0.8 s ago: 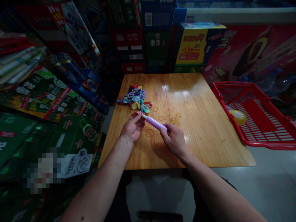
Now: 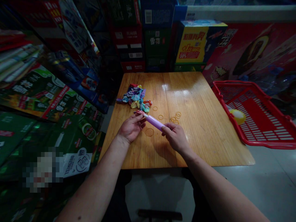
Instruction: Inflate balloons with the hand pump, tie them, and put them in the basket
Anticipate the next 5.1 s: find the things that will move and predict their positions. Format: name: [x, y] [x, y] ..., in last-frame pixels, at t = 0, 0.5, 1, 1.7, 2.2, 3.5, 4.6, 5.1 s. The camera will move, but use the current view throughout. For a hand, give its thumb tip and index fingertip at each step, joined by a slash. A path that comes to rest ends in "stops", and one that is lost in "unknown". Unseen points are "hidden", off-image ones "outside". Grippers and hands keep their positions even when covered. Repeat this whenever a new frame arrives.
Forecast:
left hand: [143, 116]/[141, 113] [144, 116]/[141, 115] [145, 116]/[145, 116] [144, 117]/[145, 117] [143, 118]/[143, 119] [145, 118]/[145, 117] [147, 121]/[147, 116] [143, 116]/[144, 113]
right hand: [162, 127]/[161, 133] [161, 128]/[161, 134] [159, 132]/[160, 133] [161, 131]/[162, 130] [159, 134]/[159, 132] [162, 129]/[162, 133] [166, 127]/[159, 135] [169, 120]/[167, 122]

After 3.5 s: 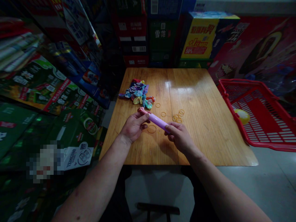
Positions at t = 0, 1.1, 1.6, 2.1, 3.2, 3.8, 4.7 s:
purple hand pump: [159, 122] [162, 123] [158, 116] [150, 107] [157, 109] [146, 107] [159, 115]
pink balloon: [142, 111] [141, 110] [139, 111] [130, 106] [125, 108] [115, 104] [125, 111]
left hand: [148, 115]/[148, 113] [150, 117]/[151, 112] [146, 112]/[147, 109] [138, 106]/[137, 103] [143, 107]/[144, 104] [137, 105]/[137, 102] [148, 112]/[147, 108]
right hand: [166, 126]/[165, 130] [169, 124]/[163, 132] [173, 118]/[171, 120] [184, 112]/[184, 111] [184, 113]/[185, 111] [183, 113]/[183, 111] [175, 117]/[175, 116]

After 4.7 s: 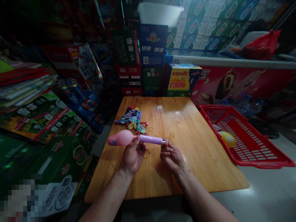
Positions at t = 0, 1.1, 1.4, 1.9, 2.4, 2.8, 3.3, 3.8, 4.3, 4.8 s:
purple hand pump: [151, 140] [151, 139] [140, 132] [149, 136] [149, 138] [149, 140] [148, 140] [150, 141] stops
pink balloon: [121, 138] [127, 134] [114, 129] [123, 132] [124, 131] [123, 135] [124, 133] [123, 135] [122, 134] [121, 135]
left hand: [141, 138]/[141, 134] [139, 135]/[142, 132] [132, 131]/[133, 128] [136, 133]/[138, 130] [136, 134]/[137, 132] [139, 138]/[140, 135] [140, 137]/[141, 135] [140, 138]/[140, 135] [137, 136]/[138, 134] [136, 135]/[137, 133]
right hand: [166, 141]/[166, 140] [166, 140]/[166, 139] [171, 137]/[171, 135] [171, 138]/[171, 136] [169, 139]/[168, 137] [164, 141]/[163, 140] [164, 142]/[162, 141] [165, 141]/[164, 140] [165, 141]/[164, 140] [167, 140]/[166, 139]

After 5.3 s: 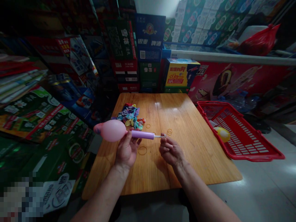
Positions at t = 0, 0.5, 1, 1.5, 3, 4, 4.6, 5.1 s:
purple hand pump: [142, 135] [138, 131] [142, 134] [147, 136] stops
pink balloon: [112, 130] [106, 127] [112, 128] [116, 130] [114, 129] [116, 130] stops
left hand: [130, 131]/[131, 129] [129, 130]/[130, 128] [129, 130]/[131, 128] [132, 133]/[134, 130] [133, 133]/[135, 131] [134, 134]/[136, 132] [136, 133]/[138, 131] [136, 133]/[138, 131]

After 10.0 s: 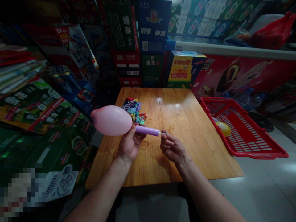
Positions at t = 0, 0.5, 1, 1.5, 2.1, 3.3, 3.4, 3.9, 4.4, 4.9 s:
purple hand pump: [147, 131] [148, 131] [148, 131] [148, 132] [148, 131] [136, 126] [141, 129] [139, 127] [137, 126] [139, 128]
pink balloon: [112, 120] [110, 125] [109, 123] [111, 122] [114, 122] [95, 120] [101, 123] [96, 124] [93, 121] [101, 113]
left hand: [134, 125]/[136, 124] [135, 126]/[137, 125] [137, 129]/[139, 126] [136, 129]/[139, 126] [136, 127]/[138, 126] [126, 124]/[129, 122] stops

